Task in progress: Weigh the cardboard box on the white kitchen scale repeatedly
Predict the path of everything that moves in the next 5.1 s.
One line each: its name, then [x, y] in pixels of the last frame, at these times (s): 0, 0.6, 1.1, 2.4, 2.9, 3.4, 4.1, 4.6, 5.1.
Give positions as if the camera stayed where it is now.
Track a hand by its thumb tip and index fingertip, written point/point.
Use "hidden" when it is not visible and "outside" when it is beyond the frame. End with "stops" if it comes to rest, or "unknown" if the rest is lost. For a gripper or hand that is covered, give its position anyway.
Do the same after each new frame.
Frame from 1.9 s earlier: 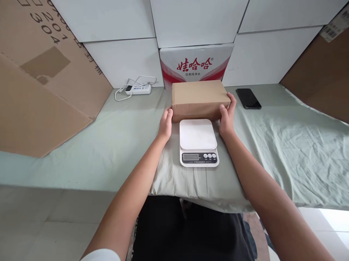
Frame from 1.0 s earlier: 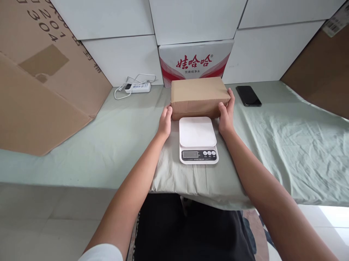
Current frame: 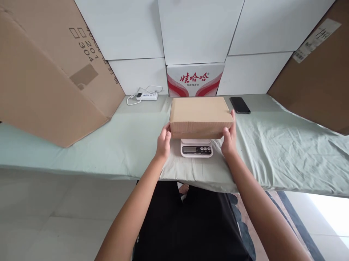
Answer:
small brown cardboard box: [201, 117] [201, 119] [202, 118] [201, 118] [202, 118] [199, 96] [197, 105] stops
left hand: [168, 130]/[173, 122] [167, 131]/[173, 121] [168, 132]/[174, 122] [166, 130]/[173, 123] [168, 130]/[175, 124] [167, 105]/[175, 106] [172, 108]/[179, 110] [169, 108]/[172, 106] [166, 108]/[168, 104]
right hand: [222, 129]/[228, 110] [223, 130]/[227, 111] [226, 132]/[228, 111] stops

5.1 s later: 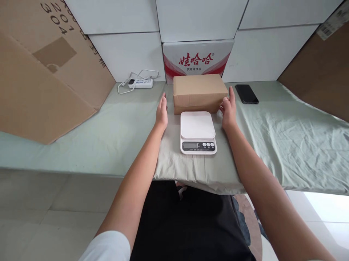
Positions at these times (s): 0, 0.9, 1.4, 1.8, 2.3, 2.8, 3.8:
small brown cardboard box: [200, 94] [200, 94] [200, 94] [200, 94] [200, 93] [200, 93] [207, 108]
left hand: [163, 96]/[166, 92] [166, 96]/[170, 91] [167, 96]/[170, 92] [169, 96]/[173, 93] [171, 96]/[177, 93] [172, 98]/[178, 94] [165, 129]/[172, 113]

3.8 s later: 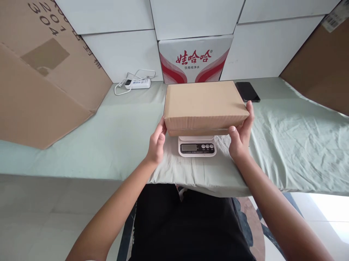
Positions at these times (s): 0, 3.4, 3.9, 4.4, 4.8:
small brown cardboard box: [204, 108] [197, 91] stops
left hand: [160, 132]/[169, 114] [169, 99]/[173, 95] [167, 100]/[170, 95] stops
right hand: [230, 130]/[245, 100] [219, 96]/[221, 82] unknown

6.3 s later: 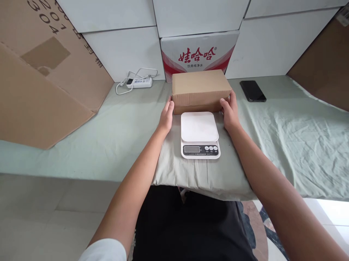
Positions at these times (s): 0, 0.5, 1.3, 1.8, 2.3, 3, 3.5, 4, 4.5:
small brown cardboard box: [200, 91] [200, 90] [207, 109] stops
left hand: [172, 99]/[174, 94] [173, 100]/[177, 95] [168, 138]/[173, 116] [167, 136]/[172, 115] [144, 127]/[146, 109] [151, 123]/[155, 131] [155, 123]/[145, 140] [150, 119]/[142, 141] [155, 120]/[150, 140]
right hand: [219, 100]/[222, 88] [217, 100]/[221, 87] [229, 134]/[247, 101] [227, 133]/[245, 103] [269, 114]/[263, 107] [251, 113]/[247, 129] [249, 110]/[257, 133] [247, 112]/[259, 133] [241, 116]/[251, 134]

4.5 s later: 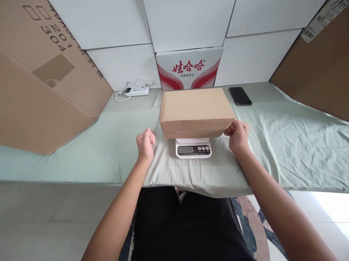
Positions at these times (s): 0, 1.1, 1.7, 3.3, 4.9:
small brown cardboard box: [196, 113] [205, 89] [195, 98] stops
left hand: [150, 123]/[146, 142] [158, 108]/[165, 98] [166, 102]/[172, 101] [137, 102]/[142, 97] [162, 97]/[163, 94]
right hand: [227, 117]/[238, 133] [232, 106]/[231, 86] [211, 102]/[218, 87] [224, 100]/[232, 87] [216, 101]/[219, 88]

